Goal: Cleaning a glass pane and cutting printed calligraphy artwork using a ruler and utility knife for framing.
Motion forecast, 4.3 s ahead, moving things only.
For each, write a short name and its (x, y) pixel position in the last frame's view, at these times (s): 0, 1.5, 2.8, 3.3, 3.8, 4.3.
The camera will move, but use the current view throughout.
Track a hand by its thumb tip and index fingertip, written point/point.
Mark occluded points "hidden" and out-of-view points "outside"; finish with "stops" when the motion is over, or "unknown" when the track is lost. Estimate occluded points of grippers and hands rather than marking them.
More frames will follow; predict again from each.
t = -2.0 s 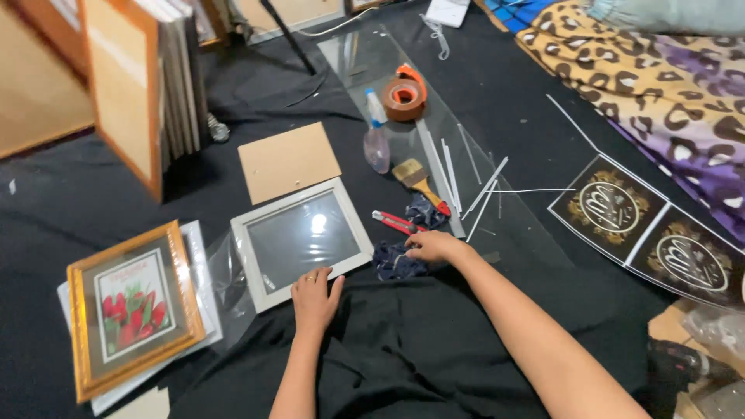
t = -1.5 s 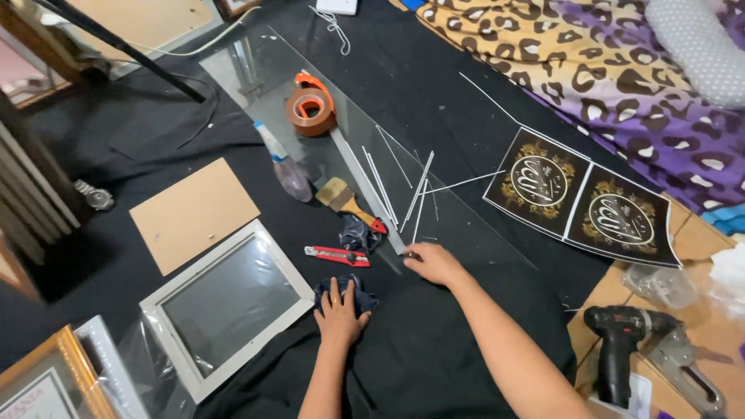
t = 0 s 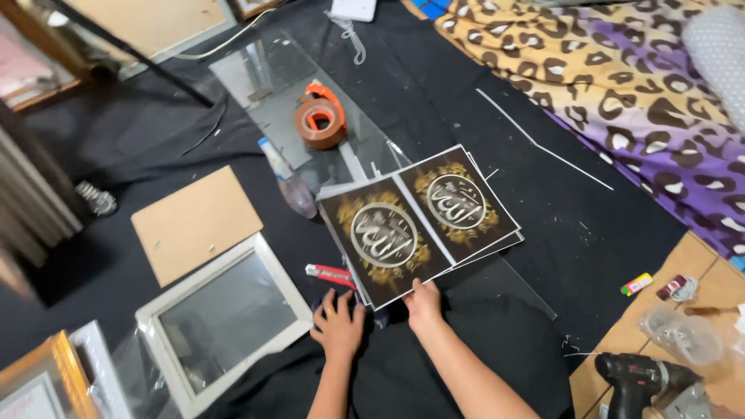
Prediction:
calligraphy sheet with gold floral borders: (421, 219) (483, 168) (445, 218) (437, 193) (384, 237) (373, 239)
calligraphy sheet with diamond rings: (448, 258) (418, 231) (389, 248) (418, 257) (451, 226) (474, 225)
left hand: (363, 309)/(349, 293) (356, 306)/(359, 305) (352, 301)/(354, 303) (332, 305)/(342, 300) (352, 307)/(353, 295) (328, 338)/(330, 317)
right hand: (416, 280)/(414, 274) (523, 239)/(521, 228) (443, 264)/(460, 258) (436, 257)/(451, 242) (442, 276)/(436, 274) (440, 256)/(446, 252)

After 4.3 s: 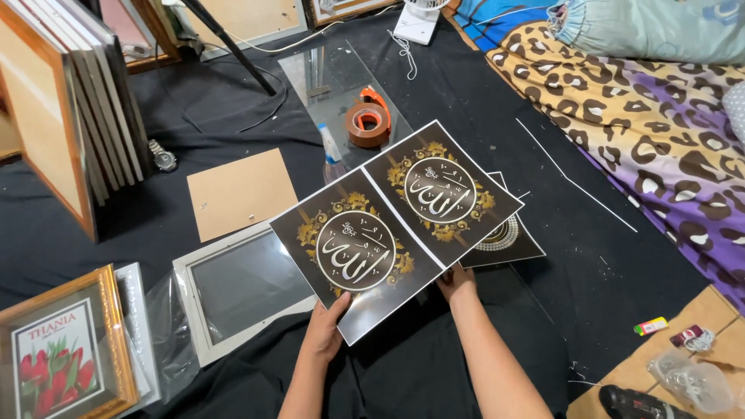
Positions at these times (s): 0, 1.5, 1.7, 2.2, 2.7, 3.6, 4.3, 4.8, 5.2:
calligraphy sheet with gold floral borders: (399, 219) (370, 244) (351, 246) (374, 284) (465, 270) (438, 255) (444, 252) (446, 249) (538, 216)
calligraphy sheet with diamond rings: (489, 236) (555, 199) (450, 210) (409, 219) (401, 226) (376, 233) stops
left hand: (345, 298)/(348, 283) (316, 322)/(322, 311) (315, 321)/(321, 311) (327, 319)/(332, 305) (305, 292)/(331, 287) (319, 301)/(323, 291) stops
right hand: (452, 259)/(459, 258) (530, 259)/(551, 251) (460, 274)/(475, 258) (438, 280)/(443, 273) (430, 279)/(434, 266) (447, 279)/(442, 278) (440, 289)/(454, 276) (442, 287)/(456, 275) (521, 264)/(545, 255)

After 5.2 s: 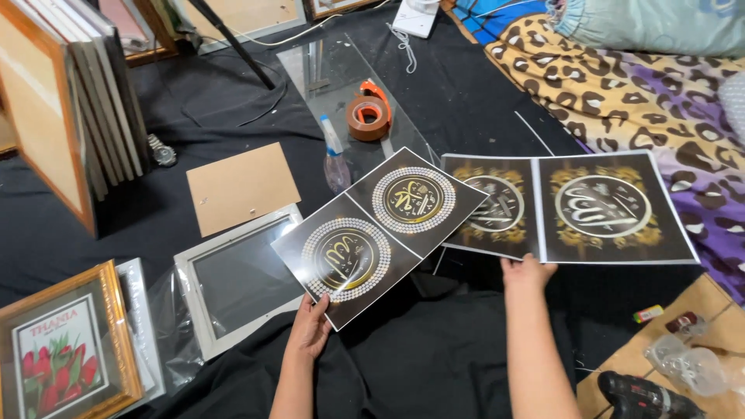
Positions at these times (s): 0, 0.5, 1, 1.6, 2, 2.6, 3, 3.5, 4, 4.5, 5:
calligraphy sheet with gold floral borders: (540, 209) (612, 252) (601, 255) stops
calligraphy sheet with diamond rings: (383, 226) (382, 226) (394, 221) (476, 216) (504, 212) (477, 215) (459, 210) (470, 214) (471, 221) (388, 235) (321, 236)
left hand: (325, 297)/(327, 286) (323, 295)/(325, 284) (338, 288)/(338, 272) (378, 319)/(360, 333) (396, 350)/(372, 355) (397, 342)/(387, 337) (329, 307)/(334, 308) (404, 345)/(387, 333) (386, 390)/(355, 373) (311, 312)/(329, 304) (262, 326)/(262, 314)
right hand: (523, 257)/(547, 249) (589, 272)/(583, 258) (504, 229)/(492, 235) (491, 242)/(504, 237) (525, 249)/(535, 245) (496, 257)/(506, 251) (482, 259)/(494, 251) (494, 269)/(507, 261) (491, 275)/(503, 270) (402, 289)/(409, 272) (369, 286)/(371, 256)

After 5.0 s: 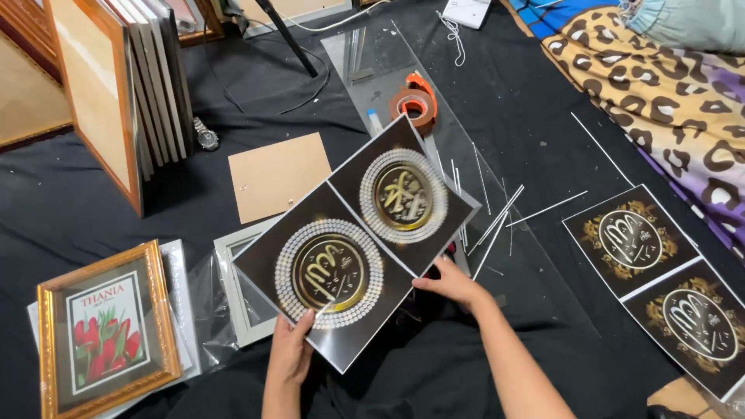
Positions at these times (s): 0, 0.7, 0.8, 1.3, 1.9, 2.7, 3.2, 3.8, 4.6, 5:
calligraphy sheet with diamond rings: (370, 229) (361, 240) (331, 232) (224, 217) (295, 211) (309, 219) (310, 222) (306, 222) (257, 232) (262, 224)
larger dark blue rag: (393, 314) (393, 314) (393, 314) (393, 314) (393, 314) (393, 314) (393, 314) (393, 314) (393, 314) (367, 278)
smaller dark blue rag: hidden hidden hidden (372, 234) (385, 226) (385, 226) (385, 226) (385, 226) (385, 226) (381, 240)
clear spray bottle with blue nozzle: (375, 123) (375, 123) (375, 123) (375, 123) (354, 122) (352, 112) stops
brown tape in orange dispenser: (414, 105) (414, 105) (414, 105) (414, 105) (414, 105) (411, 102) (394, 105) stops
wooden paintbrush: (417, 201) (417, 201) (417, 201) (417, 201) (417, 201) (417, 201) (417, 201) (465, 214) (365, 189) (352, 176)
left hand: (309, 315)/(307, 302) (283, 330)/(288, 303) (268, 330)/(272, 305) (246, 319)/(243, 303) (298, 295)/(297, 286) (319, 302)/(311, 289) (315, 303)/(308, 292) (316, 306)/(315, 296) (283, 321)/(280, 309) (286, 314)/(289, 304)
right hand: (416, 285)/(417, 254) (394, 312)/(395, 280) (395, 319)/(395, 285) (386, 240)/(381, 219) (366, 142)/(383, 135) (405, 135)/(417, 109) (424, 160)/(424, 146) (466, 248)/(481, 240) (372, 215)/(374, 206) (391, 269)/(382, 255)

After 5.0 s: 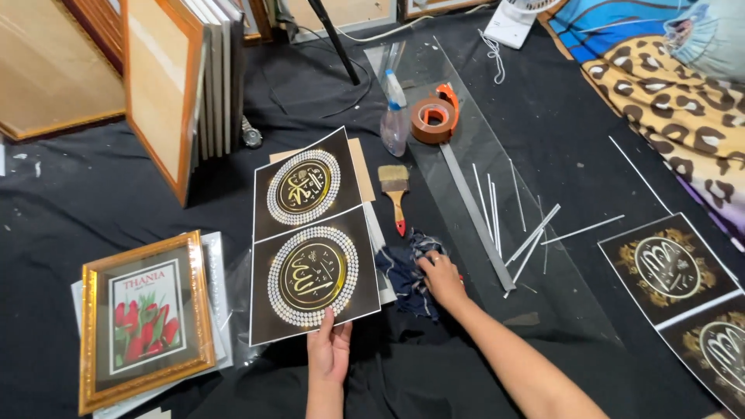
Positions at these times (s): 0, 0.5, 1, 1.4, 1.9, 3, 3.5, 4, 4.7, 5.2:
calligraphy sheet with diamond rings: (309, 223) (381, 231) (384, 226) (417, 245) (398, 239) (401, 239) (424, 226) (465, 212) (464, 212) (468, 223)
larger dark blue rag: (412, 285) (447, 337) (466, 314) stops
smaller dark blue rag: (421, 248) (447, 309) (460, 299) (460, 299) (460, 299) (460, 299) (460, 299) (460, 299) (460, 299) hidden
steel ruler: (476, 215) (476, 215) (476, 217) (475, 221) (478, 218) (500, 218) (576, 206) (533, 213) (466, 225) (467, 224)
bunch of white paper strips: (516, 227) (516, 227) (516, 227) (516, 227) (516, 227) (539, 230) (579, 233) stops
left hand: (327, 314)/(329, 303) (364, 327)/(366, 316) (360, 323)/(363, 313) (377, 325)/(380, 321) (363, 321)/(367, 318) (370, 321)/(375, 317) (379, 299)/(382, 297) (409, 232)/(383, 214) (443, 271)/(460, 258) (448, 287)/(448, 283)
right hand: (428, 277)/(420, 262) (459, 341)/(445, 329) (495, 282)/(508, 274) (495, 286)/(498, 293) (477, 290)/(498, 286) (505, 282)/(509, 279) (560, 272)/(566, 279) (520, 275)/(517, 279) (479, 286)/(481, 289) (475, 285)/(478, 289)

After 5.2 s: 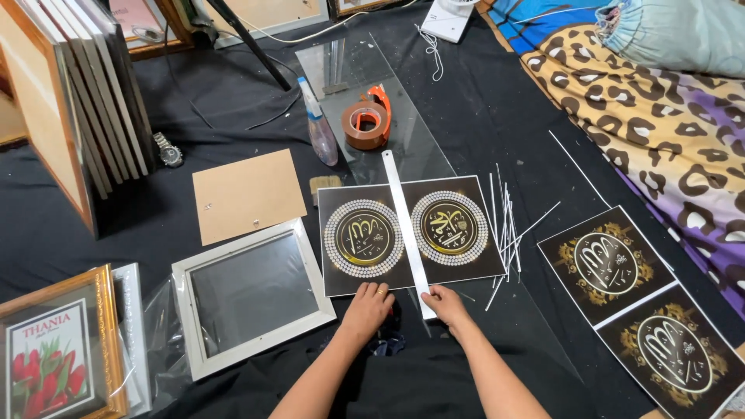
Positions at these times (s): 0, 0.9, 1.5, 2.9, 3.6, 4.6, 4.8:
larger dark blue rag: (387, 340) (387, 340) (405, 339) stops
red utility knife: (401, 301) (417, 300) (438, 296) (441, 269) stops
left hand: (388, 303)/(388, 299) (430, 355)/(439, 344) (412, 348)/(392, 357) (415, 271)/(402, 231) (411, 269)/(405, 232) stops
right hand: (421, 295)/(425, 298) (429, 283)/(407, 313) (447, 275)/(426, 285) (434, 276)/(454, 258) stops

